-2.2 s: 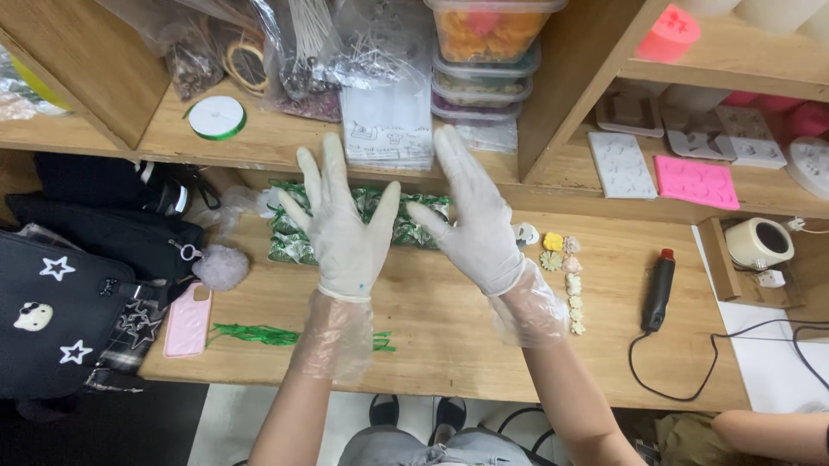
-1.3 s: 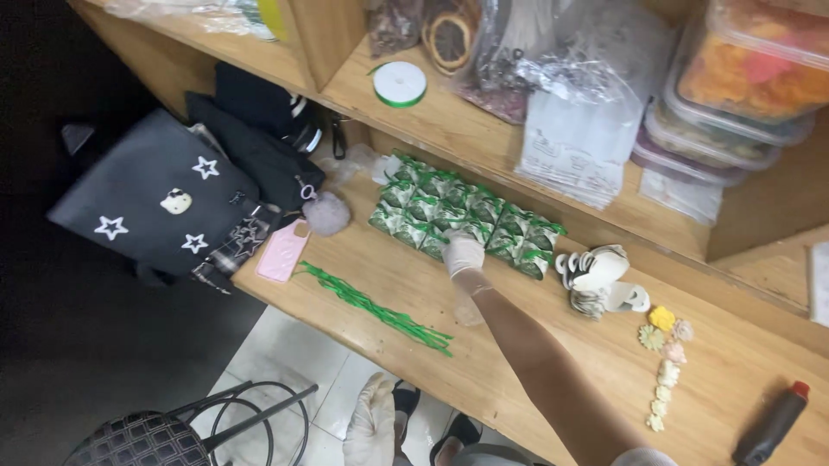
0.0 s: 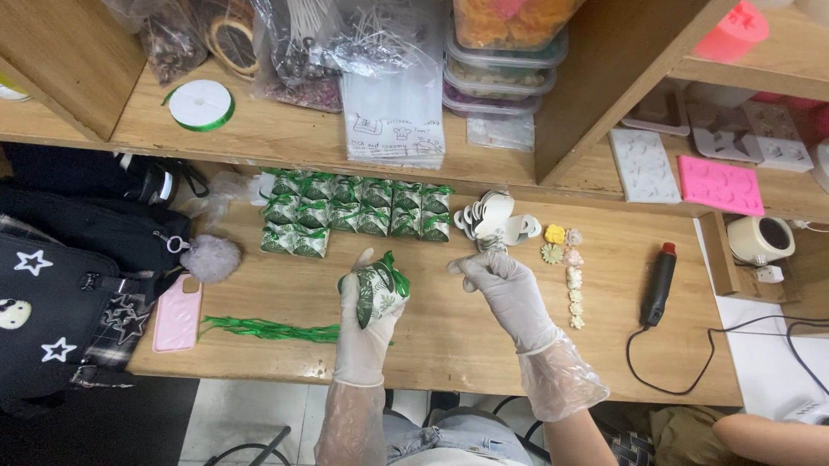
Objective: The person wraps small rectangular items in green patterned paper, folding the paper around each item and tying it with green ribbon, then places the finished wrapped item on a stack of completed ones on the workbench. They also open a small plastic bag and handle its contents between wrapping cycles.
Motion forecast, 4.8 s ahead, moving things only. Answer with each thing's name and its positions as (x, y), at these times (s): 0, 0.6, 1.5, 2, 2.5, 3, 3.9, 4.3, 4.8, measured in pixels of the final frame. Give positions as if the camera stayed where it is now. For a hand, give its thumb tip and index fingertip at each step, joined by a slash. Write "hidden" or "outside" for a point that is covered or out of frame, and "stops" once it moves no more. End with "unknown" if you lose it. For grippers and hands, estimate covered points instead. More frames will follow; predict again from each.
green patterned paper gift box: (377, 293) (378, 297) (352, 300) (389, 312) (390, 313) (376, 303) (378, 291) (387, 284) (398, 300)
single green ribbon: (392, 272) (399, 282) (378, 282) (385, 281) (365, 289) (349, 286) (363, 271) (377, 269) (388, 276)
left hand: (348, 278)/(367, 255) (350, 282)/(362, 258) (332, 295)/(327, 281) (373, 316)/(355, 294) (368, 306)/(357, 296) (364, 305)/(355, 297) (376, 290)/(366, 281) (396, 292)/(392, 284) (389, 287)/(383, 279)
right hand: (462, 269)/(453, 270) (421, 286)/(422, 296) (435, 256)/(437, 250) (399, 293)/(398, 286) (379, 295)/(379, 282) (376, 293)/(378, 283) (400, 288)/(402, 275) (401, 280)/(405, 271) (407, 285)/(411, 278)

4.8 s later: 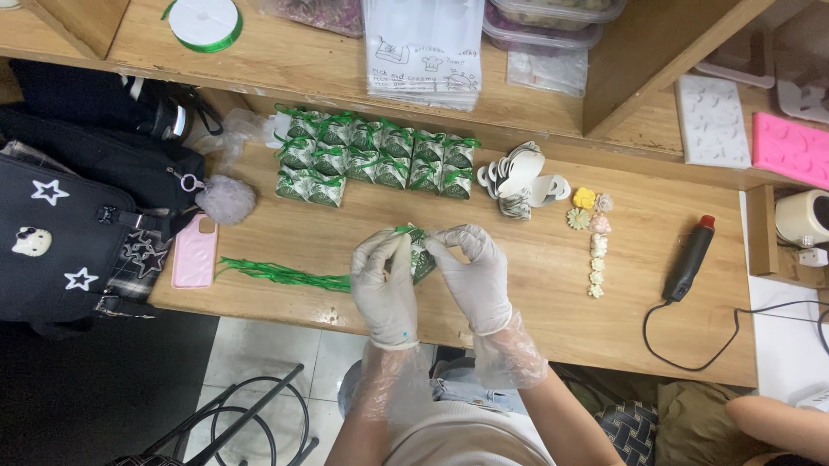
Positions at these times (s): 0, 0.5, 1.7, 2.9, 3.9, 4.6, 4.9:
green patterned paper gift box: (417, 256) (422, 251) (444, 270) (431, 250) (449, 243) stops
single green ribbon: (409, 233) (420, 230) (454, 246) (495, 247) (331, 274) (320, 268) (317, 269)
bundle of green ribbons: (301, 277) (301, 277) (301, 277) (301, 277) (318, 276) (305, 266) (301, 268)
left hand: (409, 245)/(403, 236) (420, 245)/(414, 240) (445, 263)/(440, 256) (447, 258)/(438, 233) (293, 272)/(288, 270) (282, 273)/(275, 248) (262, 262)/(268, 239)
right hand: (429, 243)/(434, 237) (440, 237)/(444, 230) (470, 241)/(463, 242) (511, 244)/(502, 249) (375, 278)/(375, 277) (367, 267)/(377, 264) (369, 270)/(380, 261)

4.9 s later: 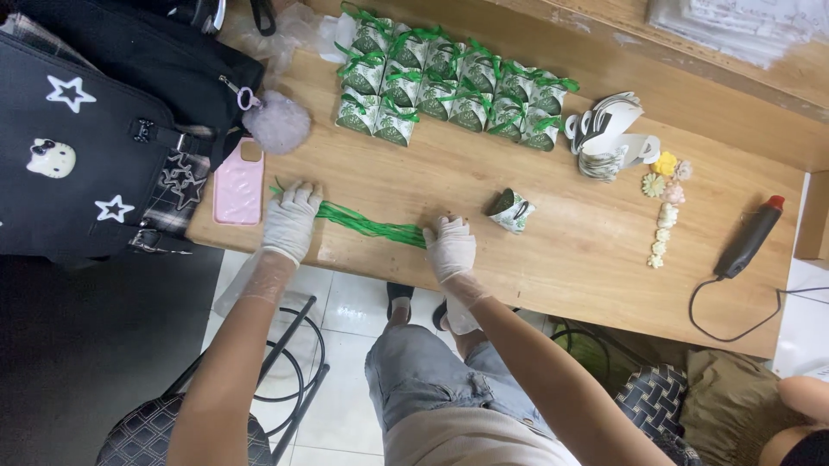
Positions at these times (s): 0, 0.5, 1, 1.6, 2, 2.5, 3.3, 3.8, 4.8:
green patterned paper gift box: (509, 211) (509, 211) (513, 216) (493, 240) (484, 237) (494, 236) (531, 244) (500, 239) (521, 238)
bundle of green ribbons: (365, 225) (379, 226) (393, 234) stops
left hand: (308, 209)/(316, 183) (306, 218)/(310, 183) (439, 257)/(430, 230) (490, 243)/(484, 235) (479, 247)/(476, 242) (484, 250)/(480, 241) (487, 256)/(477, 248) (524, 265)/(510, 251) (504, 244)/(504, 240)
right hand: (427, 231)/(440, 223) (460, 239)/(466, 228) (526, 217)/(538, 216) (513, 248)/(513, 242) (505, 242)/(508, 236) (512, 245)/(521, 241) (566, 235)/(555, 220) (535, 241)/(533, 236) (539, 242)/(546, 239)

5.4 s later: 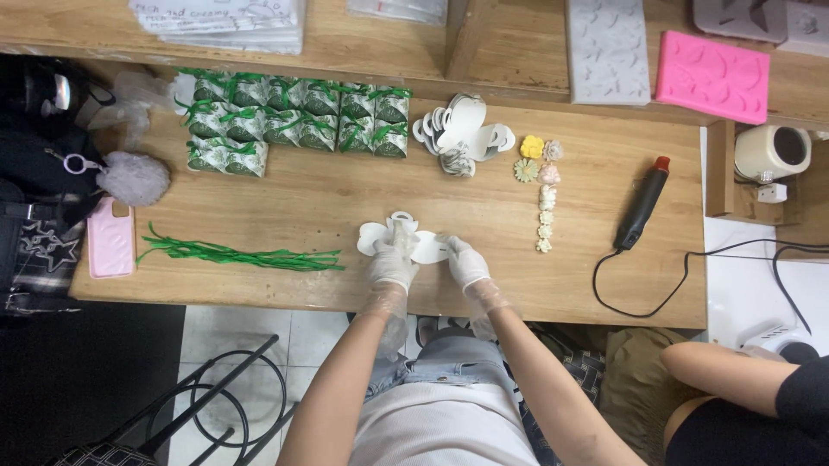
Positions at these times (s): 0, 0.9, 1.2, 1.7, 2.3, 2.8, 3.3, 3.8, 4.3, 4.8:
green patterned paper gift box: (404, 241) (483, 134) (473, 125) (461, 118) (453, 118) (460, 120) stops
small printed plastic bag: (403, 238) (354, 286) (332, 292) (322, 296) (325, 277) (326, 240) (314, 238) (311, 248) (308, 241) (325, 257)
left hand: (406, 261)/(411, 232) (363, 277)/(352, 253) (329, 280)/(327, 270) (322, 284)/(321, 285) (325, 266)/(312, 251) (356, 246)/(303, 209) (326, 249)/(302, 220) (310, 268)/(267, 229) (301, 260)/(315, 225) (336, 262)/(341, 245)
right hand: (445, 245)/(438, 238) (502, 159)/(505, 150) (477, 145)/(482, 153) (460, 121)/(465, 136) (455, 126)/(470, 126) (343, 231)/(329, 214) (330, 227)/(323, 217) (339, 210)/(343, 217) (351, 190)/(328, 202) (330, 259)/(316, 234)

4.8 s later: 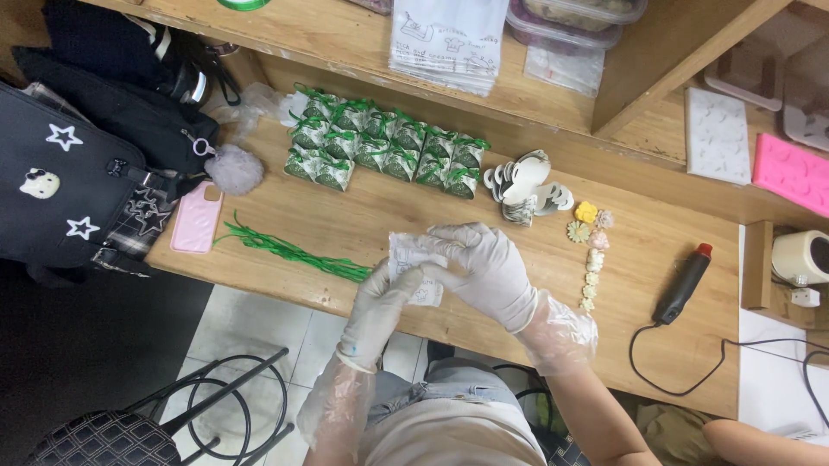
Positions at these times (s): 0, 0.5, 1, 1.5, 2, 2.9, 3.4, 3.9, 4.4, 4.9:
small printed plastic bag: (416, 267) (424, 266) (409, 240) (411, 227) (441, 230) (462, 238) (454, 238) (449, 239) (388, 249) (381, 264)
white flower-shaped wax piece: hidden hidden hidden hidden (525, 211) (560, 228) (564, 243) (554, 252) (576, 262) (558, 253)
left hand: (418, 275)/(423, 261) (407, 280)/(411, 263) (374, 229)/(397, 204) (405, 230)/(368, 169) (424, 221)/(405, 159) (441, 218)/(455, 200) (443, 212)/(455, 197) (435, 216)/(450, 204) (373, 229)/(380, 220) (367, 242)/(374, 234)
right hand: (429, 268)/(424, 244) (444, 250)/(440, 238) (438, 267)/(437, 246) (454, 253)/(430, 240) (458, 261)/(438, 231) (460, 265)/(461, 234) (457, 269)/(468, 237) (451, 275)/(461, 242) (523, 268)/(524, 260) (529, 255)/(539, 259)

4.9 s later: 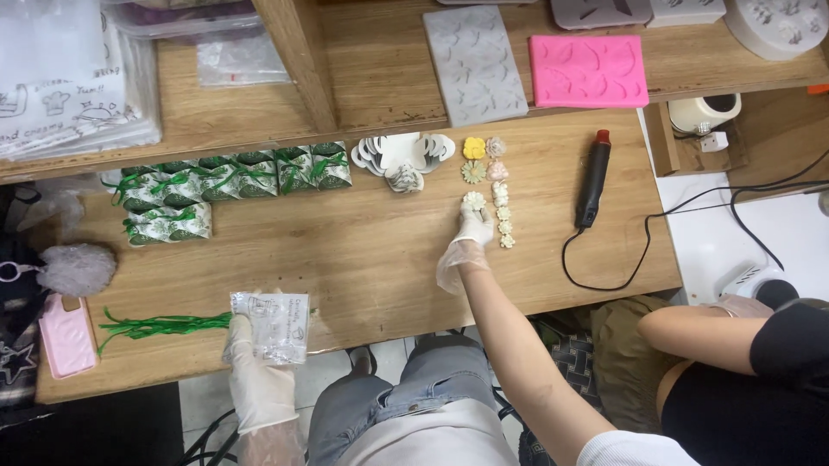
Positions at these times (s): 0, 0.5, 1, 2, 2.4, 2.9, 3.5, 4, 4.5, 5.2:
small printed plastic bag: (271, 326) (276, 322) (291, 326) (221, 303) (164, 325) (153, 326) (154, 327) (177, 305) (152, 324) (171, 351)
left hand: (236, 318)/(252, 296) (242, 313)/(257, 293) (250, 313)/(267, 296) (169, 327)/(198, 319) (143, 347)/(156, 333) (135, 346)/(152, 333) (129, 347)/(150, 332) (159, 409)/(50, 378) (170, 385)/(129, 361) (158, 384)/(133, 371)
right hand: (467, 201)/(480, 199) (472, 206)/(482, 203) (455, 209)/(456, 205) (224, 249)/(237, 259) (191, 307)/(202, 309) (178, 305)/(187, 301) (173, 306)/(189, 296) (192, 274)/(219, 292) (189, 281)/(197, 274) (195, 336)/(184, 328)

